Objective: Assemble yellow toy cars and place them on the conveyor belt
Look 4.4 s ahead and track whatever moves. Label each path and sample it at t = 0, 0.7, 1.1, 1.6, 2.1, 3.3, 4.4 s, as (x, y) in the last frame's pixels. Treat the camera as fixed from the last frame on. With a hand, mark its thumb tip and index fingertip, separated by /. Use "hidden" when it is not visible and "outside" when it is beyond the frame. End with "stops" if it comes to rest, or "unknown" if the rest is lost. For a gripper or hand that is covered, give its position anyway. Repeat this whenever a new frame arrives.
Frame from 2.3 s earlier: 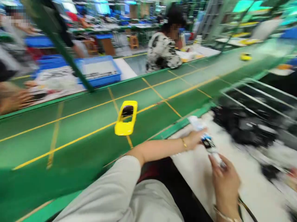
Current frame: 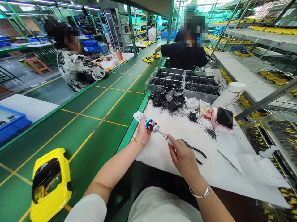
white and blue glue tube: (147, 123) (143, 118) (143, 119) (162, 124) (157, 116) (150, 113) (145, 117)
clear plastic syringe: (167, 138) (161, 149) (160, 148) (170, 146) (169, 150) (165, 150) (160, 153)
left hand: (144, 115)/(149, 118) (148, 113)/(153, 117) (138, 112)/(142, 104) (165, 114)/(169, 114) (168, 113)/(166, 113) (160, 118)/(160, 118) (153, 119)/(155, 122)
right hand: (170, 144)/(168, 135) (161, 155)/(159, 150) (158, 151)/(156, 147) (167, 150)/(165, 144) (166, 156)/(163, 149) (165, 154)/(161, 146) (164, 157)/(155, 156)

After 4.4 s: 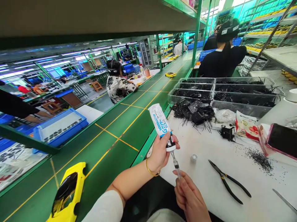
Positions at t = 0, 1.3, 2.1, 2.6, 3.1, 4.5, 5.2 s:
white and blue glue tube: (162, 127) hidden hidden (156, 124) stops

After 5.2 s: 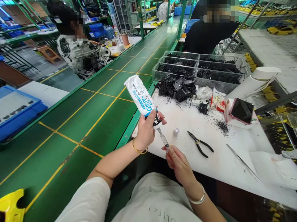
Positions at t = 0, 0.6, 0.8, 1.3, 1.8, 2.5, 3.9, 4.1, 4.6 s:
white and blue glue tube: (143, 101) (141, 100) (141, 100) (140, 101) (141, 101) (142, 100) (151, 114) (152, 113) (121, 101)
small white tube cap: (176, 133) (176, 133) (176, 133) (176, 133) (176, 133) (176, 133) hidden (180, 117) (143, 90)
clear plastic syringe: (166, 144) (166, 144) (166, 144) (166, 144) (166, 143) (165, 144) hidden (189, 120) (152, 89)
left hand: (155, 108)/(158, 111) (154, 108)/(158, 111) (153, 108)/(158, 110) (153, 108)/(157, 109) (154, 108)/(157, 109) (154, 107)/(157, 111) (156, 109)/(158, 111) (154, 108)/(157, 109) (121, 93)/(125, 93)
right hand: (170, 148)/(162, 150) (169, 148)/(162, 150) (170, 148)/(163, 151) (169, 148)/(163, 150) (169, 148)/(162, 149) (169, 149)/(160, 147) (177, 129)/(175, 125) (178, 119)/(179, 115) (140, 93)/(143, 88)

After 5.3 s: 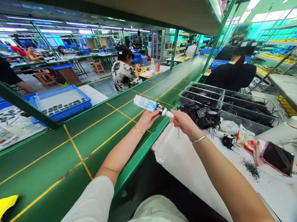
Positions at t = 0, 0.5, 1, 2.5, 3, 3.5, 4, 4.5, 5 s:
white and blue glue tube: (149, 105) (157, 106) (183, 119) hidden hidden hidden hidden hidden hidden
small white tube cap: (170, 115) (170, 125) (209, 146) hidden hidden hidden hidden hidden hidden
clear plastic syringe: (178, 131) (195, 141) (220, 157) hidden (244, 191) (248, 196) (218, 157) (199, 151) (194, 147)
crumpled white tissue: hidden hidden hidden hidden hidden hidden hidden (247, 141) (242, 126)
left hand: (160, 110)/(158, 106) (162, 100)/(160, 102) (190, 105)/(186, 101) unknown
right hand: (170, 109)/(170, 118) (171, 122)/(169, 125) (206, 147)/(206, 139) unknown

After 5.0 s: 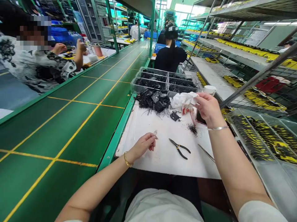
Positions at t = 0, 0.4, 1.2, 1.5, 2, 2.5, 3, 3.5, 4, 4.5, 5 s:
clear plastic syringe: (155, 134) (152, 136) (155, 138) (157, 142) (164, 153) (165, 153) (171, 169) (169, 176) (171, 179) (166, 179) (167, 153)
crumpled white tissue: (184, 101) (154, 135) (158, 135) (161, 142) (169, 153) (171, 142) (133, 121) (118, 131) (119, 129) (128, 113) (133, 113)
left hand: (157, 135)/(158, 139) (157, 139)/(157, 142) (156, 141)/(156, 141) (158, 144)/(158, 143) (164, 157)/(163, 159) (163, 154)/(166, 157) (166, 174)/(169, 172) (161, 180)/(167, 179) (163, 182)/(169, 181) (160, 181)/(167, 180) (167, 155)/(166, 156)
right hand: (193, 96)/(192, 95) (157, 136)/(158, 133) (162, 139)/(158, 136) (164, 142)/(162, 139) (172, 154)/(169, 145) (175, 142)/(173, 137) (136, 122)/(134, 118) (123, 136)/(118, 138) (121, 133)/(119, 135) (130, 116)/(130, 109) (231, 164)/(229, 160)

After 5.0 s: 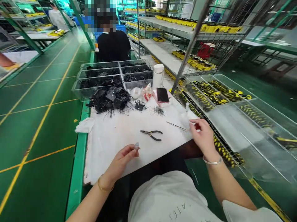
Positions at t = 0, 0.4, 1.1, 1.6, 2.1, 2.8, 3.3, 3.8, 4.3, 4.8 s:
clear plastic syringe: (136, 147) (142, 141) (141, 148) (140, 148) (142, 153) (140, 152) (137, 170) (146, 154) (143, 163) (210, 114)
pink syringe needle tip: hidden hidden (157, 143) (147, 145) (149, 147) (147, 148) (149, 150) (148, 150) (143, 139) hidden
left hand: (135, 150)/(137, 149) (143, 146)/(143, 143) (142, 150)/(144, 145) (141, 150)/(142, 144) (145, 155)/(147, 149) (141, 153)/(141, 148) (147, 155)/(152, 163) (149, 157)/(148, 159) (141, 146)/(149, 148) (151, 155)/(151, 157)
right hand: (188, 125)/(186, 123) (197, 121)/(194, 121) (163, 143)/(160, 144) (151, 146)/(148, 145) (150, 144)/(151, 144) (149, 145)/(148, 147) (150, 148)/(147, 149) (149, 148)/(146, 147) (147, 157)/(139, 157) (219, 106)/(213, 108)

